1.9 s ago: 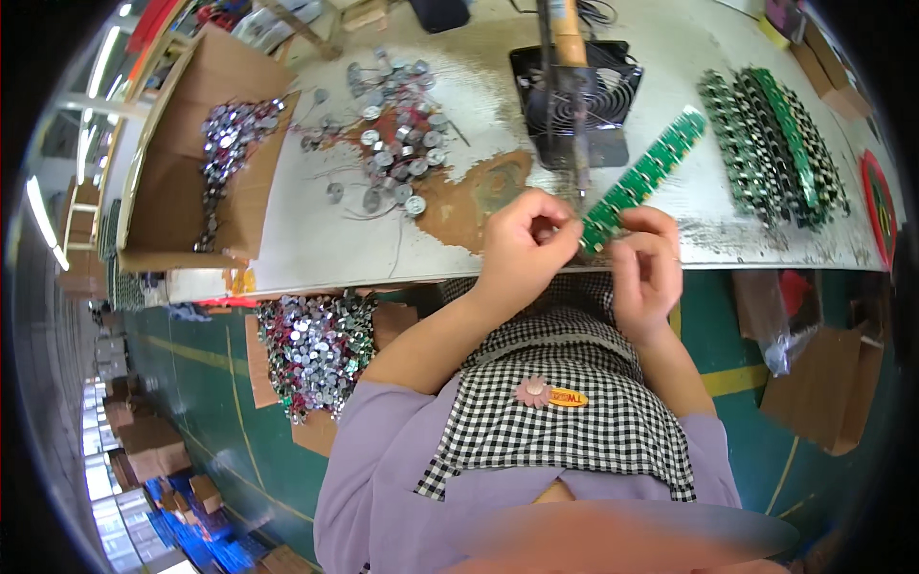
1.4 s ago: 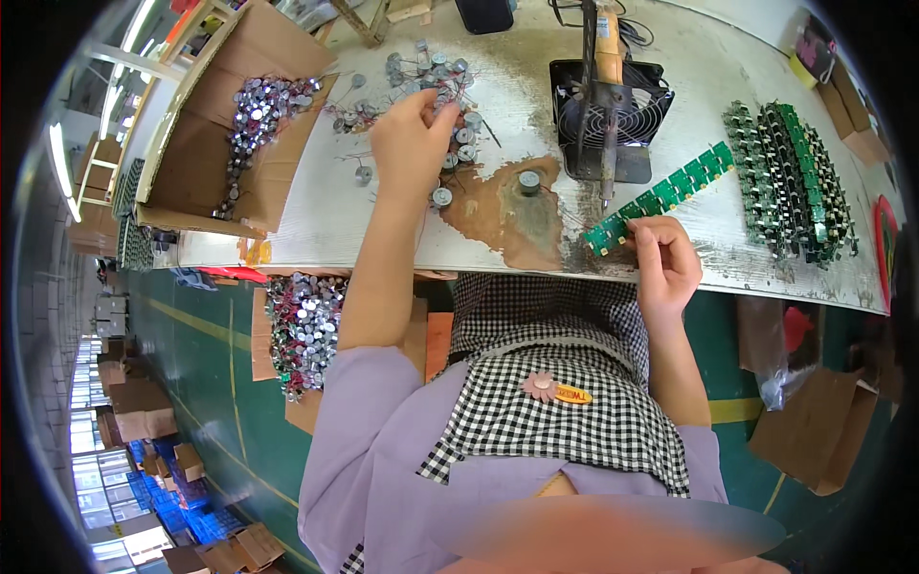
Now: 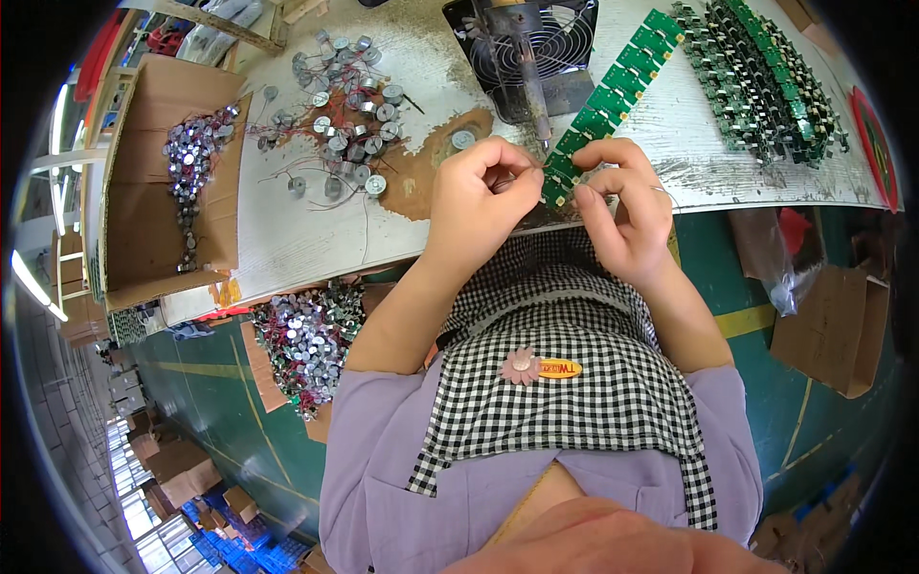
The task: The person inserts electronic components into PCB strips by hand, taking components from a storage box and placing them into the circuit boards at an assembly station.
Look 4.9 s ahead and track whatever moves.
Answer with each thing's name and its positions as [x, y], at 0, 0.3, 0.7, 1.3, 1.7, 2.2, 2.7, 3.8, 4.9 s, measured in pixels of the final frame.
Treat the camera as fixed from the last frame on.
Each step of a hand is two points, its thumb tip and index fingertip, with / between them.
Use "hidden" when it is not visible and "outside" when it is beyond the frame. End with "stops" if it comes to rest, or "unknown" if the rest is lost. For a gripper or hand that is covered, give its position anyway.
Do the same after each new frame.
green PCB strip: [609, 105] [604, 89] [603, 104] [602, 113] [598, 114] [607, 139] [600, 133] [588, 136] [586, 118]
small round wired motor: [495, 178] [492, 165] [500, 174] [500, 184] [500, 183] [437, 148] stops
left hand: [538, 176]/[529, 176] [535, 163]/[527, 165] [536, 165]/[530, 166] [539, 171]/[531, 173] [536, 170]/[527, 172] [406, 99]/[384, 90] [393, 142]/[392, 125] [478, 192]/[482, 195] [533, 161]/[529, 167]
right hand: [583, 186]/[591, 187] [576, 175]/[584, 172] [576, 177]/[585, 178] [574, 187]/[582, 189] [568, 186]/[579, 188] [608, 161]/[607, 167] [598, 160]/[603, 167] [579, 187]/[585, 188] [576, 181]/[583, 177]

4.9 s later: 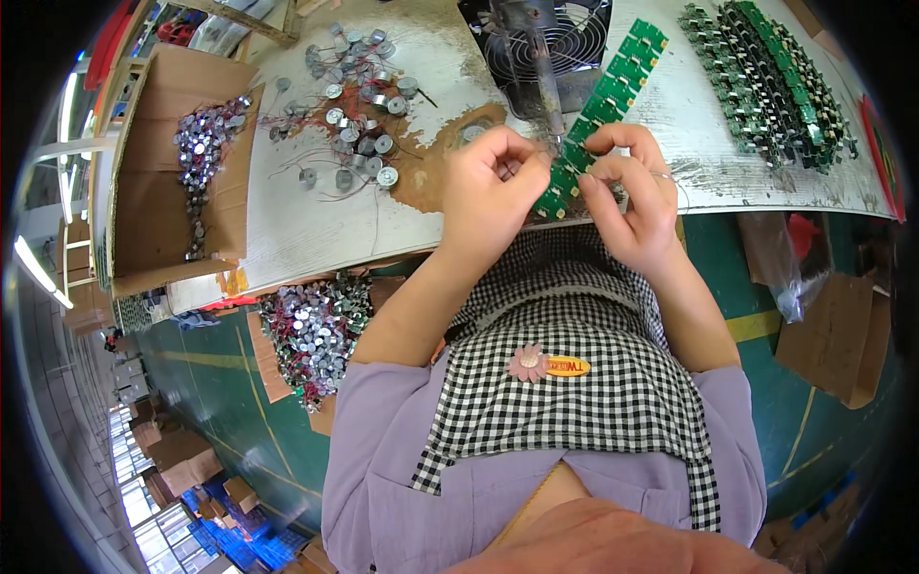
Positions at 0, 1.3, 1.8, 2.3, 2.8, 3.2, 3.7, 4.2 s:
green PCB strip: [599, 115] [600, 147] [598, 141] [598, 138] [594, 138] [588, 147] [589, 141] [581, 131]
small round wired motor: [507, 169] hidden [481, 136] stops
left hand: [546, 156]/[541, 162] [440, 114]/[419, 96] [338, 66]/[330, 63] [271, 78]/[293, 74] [387, 179]/[386, 167] [491, 171]/[502, 175] [546, 175]/[539, 178] [549, 164]/[540, 168]
right hand: [589, 177]/[596, 173] [623, 154]/[621, 159] [612, 157]/[613, 163] [610, 157]/[613, 162] [601, 171]/[605, 169] [594, 183]/[602, 186] [590, 188]/[599, 186] [584, 175]/[594, 171]

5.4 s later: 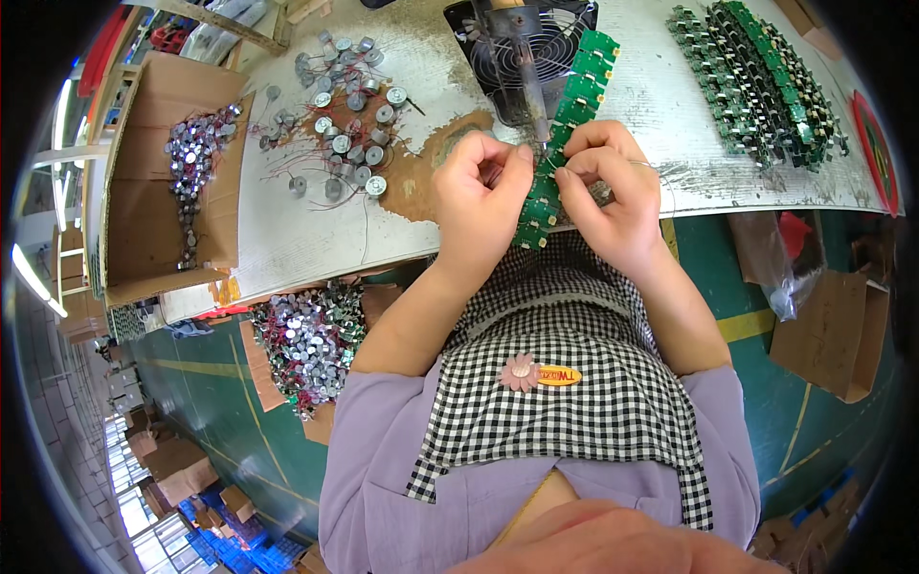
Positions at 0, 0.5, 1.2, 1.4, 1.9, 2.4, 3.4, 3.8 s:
green PCB strip: [566, 138] [575, 160] [565, 174] [563, 174] [564, 168] [561, 155] [556, 167] [568, 184]
thin solder wire: [635, 162] [645, 198] [644, 191] [643, 190] [642, 186] [638, 172] [636, 173] hidden
small round wired motor: [491, 174] [513, 195] [479, 147] [479, 147] [479, 147] hidden hidden hidden
small round wired motor: hidden hidden hidden hidden hidden [493, 175] [496, 180] [499, 152]
left hand: [525, 154]/[512, 171] [544, 189]/[539, 180] [326, 100]/[328, 96] [307, 98]/[307, 82] [518, 180]/[518, 184] [531, 162]/[523, 164] [536, 173]/[525, 177] [522, 162]/[504, 139]
right hand: [565, 175]/[574, 171] [577, 185]/[586, 185] [593, 168]/[596, 174] [591, 179]/[594, 179] [580, 188]/[586, 188] [571, 178]/[578, 175] [563, 179]/[573, 177] [610, 151]/[608, 155]

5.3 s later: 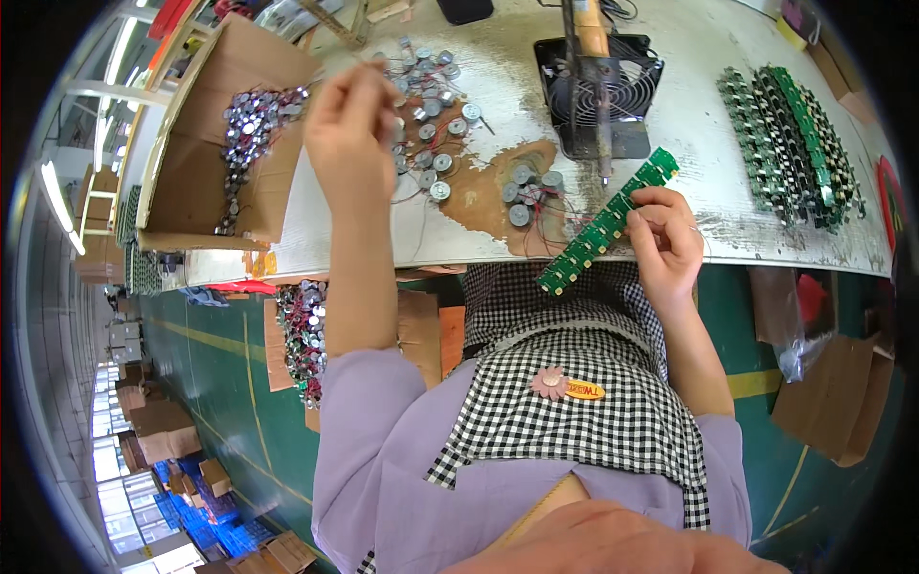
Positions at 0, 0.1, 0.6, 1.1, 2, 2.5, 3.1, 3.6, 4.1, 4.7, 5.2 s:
green PCB strip: [609, 221] [606, 222] [607, 216] [601, 211] [597, 229] [593, 235] [606, 235] [612, 231] [590, 234] [593, 223] [588, 235]
small round wired motor: hidden [479, 209] [552, 211] [553, 203] hidden hidden hidden hidden hidden hidden hidden
small round wired motor: hidden hidden hidden hidden hidden hidden hidden hidden [543, 218] [553, 197] [548, 209]
left hand: [377, 82]/[383, 72] [484, 149]/[485, 141] [587, 207]/[579, 207] [587, 197]/[577, 200] [587, 211]/[581, 208] [431, 143]/[395, 121] [360, 131]/[360, 129] [569, 226]/[567, 228] [581, 212]/[574, 208] [587, 200]/[581, 196] [586, 201]/[576, 202]
right hand: [633, 216]/[638, 218] [633, 217]/[638, 220] [625, 222]/[632, 222] [621, 213]/[631, 215] [615, 219]/[621, 216] [662, 195]/[659, 197] [662, 199]/[657, 198] [647, 202]/[646, 206] [624, 222]/[631, 224] [618, 209]/[626, 207] [621, 220]/[629, 219]

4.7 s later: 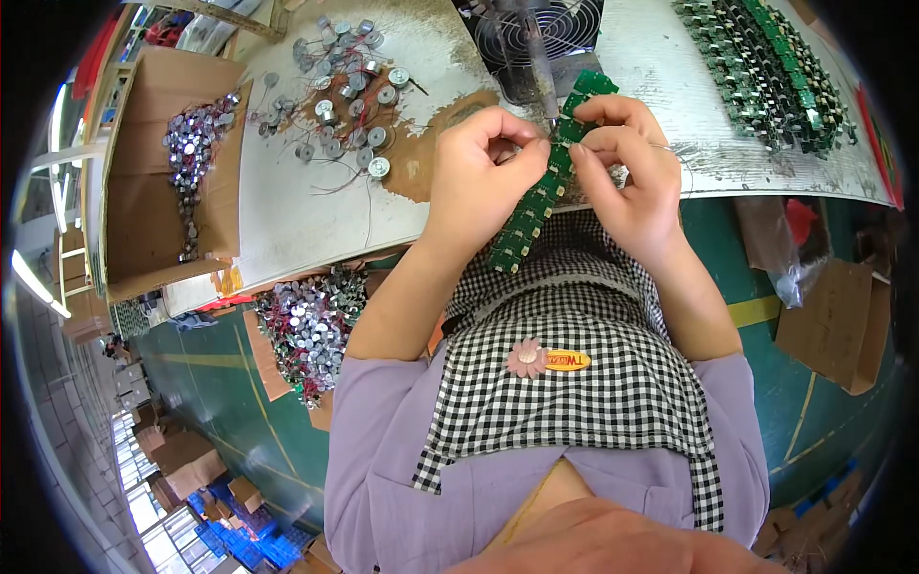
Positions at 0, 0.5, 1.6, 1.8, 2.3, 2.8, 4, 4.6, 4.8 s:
green PCB strip: [553, 171] [550, 184] [558, 197] [556, 196] [542, 198] [536, 201] [533, 208] [535, 211] [541, 206]
thin solder wire: [658, 146] [657, 165] hidden hidden hidden hidden [654, 166] hidden hidden
small round wired motor: hidden hidden hidden hidden [443, 199] hidden [511, 155] [515, 155] [513, 144]
left hand: [543, 146]/[537, 143] [542, 147]/[532, 151] [285, 118]/[273, 116] [311, 139]/[307, 137] [421, 144]/[430, 141] [530, 162]/[526, 161] [548, 158]/[542, 155] [547, 161]/[536, 158] [416, 114]/[395, 99]
right hand: [580, 151]/[588, 148] [586, 164]/[594, 161] [627, 134]/[625, 139] [622, 133]/[620, 139] [601, 153]/[604, 152] [588, 169]/[594, 168] [581, 161]/[590, 161] [587, 156]/[593, 158] [601, 148]/[605, 149]

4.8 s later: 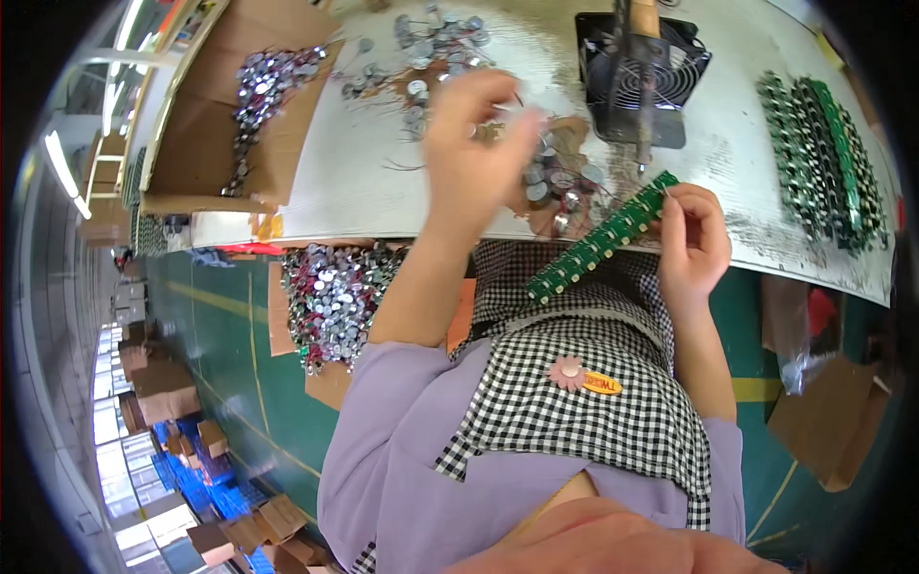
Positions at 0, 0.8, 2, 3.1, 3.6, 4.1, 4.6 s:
green PCB strip: [605, 238] [606, 240] [587, 238] [594, 248] stops
thin solder wire: hidden hidden hidden hidden [714, 228] [710, 225] [688, 253]
small round wired motor: [590, 175] [590, 123] [590, 123] [590, 123] [590, 123] [590, 123] hidden
small round wired motor: hidden hidden [553, 190] [592, 193] [589, 186] [590, 183] hidden
left hand: [522, 121]/[508, 101] [493, 141]/[499, 125] [595, 186]/[589, 186] [623, 191]/[614, 190] [622, 190]/[617, 185] [622, 186]/[615, 185] [491, 203]/[512, 173]
right hand: [671, 201]/[674, 203] [669, 199]/[673, 202] [647, 217]/[653, 215] [649, 207]/[659, 210] [650, 204]/[658, 204] [642, 200]/[651, 202] [647, 196]/[660, 196]

